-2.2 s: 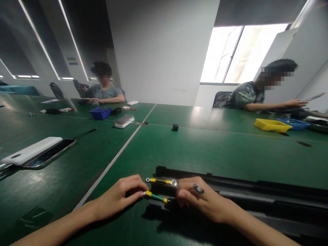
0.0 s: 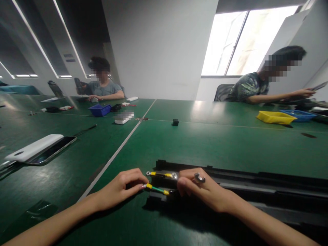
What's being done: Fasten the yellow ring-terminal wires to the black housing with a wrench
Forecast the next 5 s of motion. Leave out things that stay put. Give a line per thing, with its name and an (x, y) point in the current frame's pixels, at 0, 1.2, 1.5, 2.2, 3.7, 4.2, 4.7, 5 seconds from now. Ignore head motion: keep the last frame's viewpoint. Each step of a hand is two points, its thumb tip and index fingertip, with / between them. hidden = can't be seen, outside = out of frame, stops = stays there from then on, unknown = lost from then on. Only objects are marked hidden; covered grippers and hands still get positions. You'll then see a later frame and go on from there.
right hand: (177, 178)/(182, 197) (177, 178)/(180, 194) (179, 175)/(183, 193) (179, 174)/(188, 194) stops

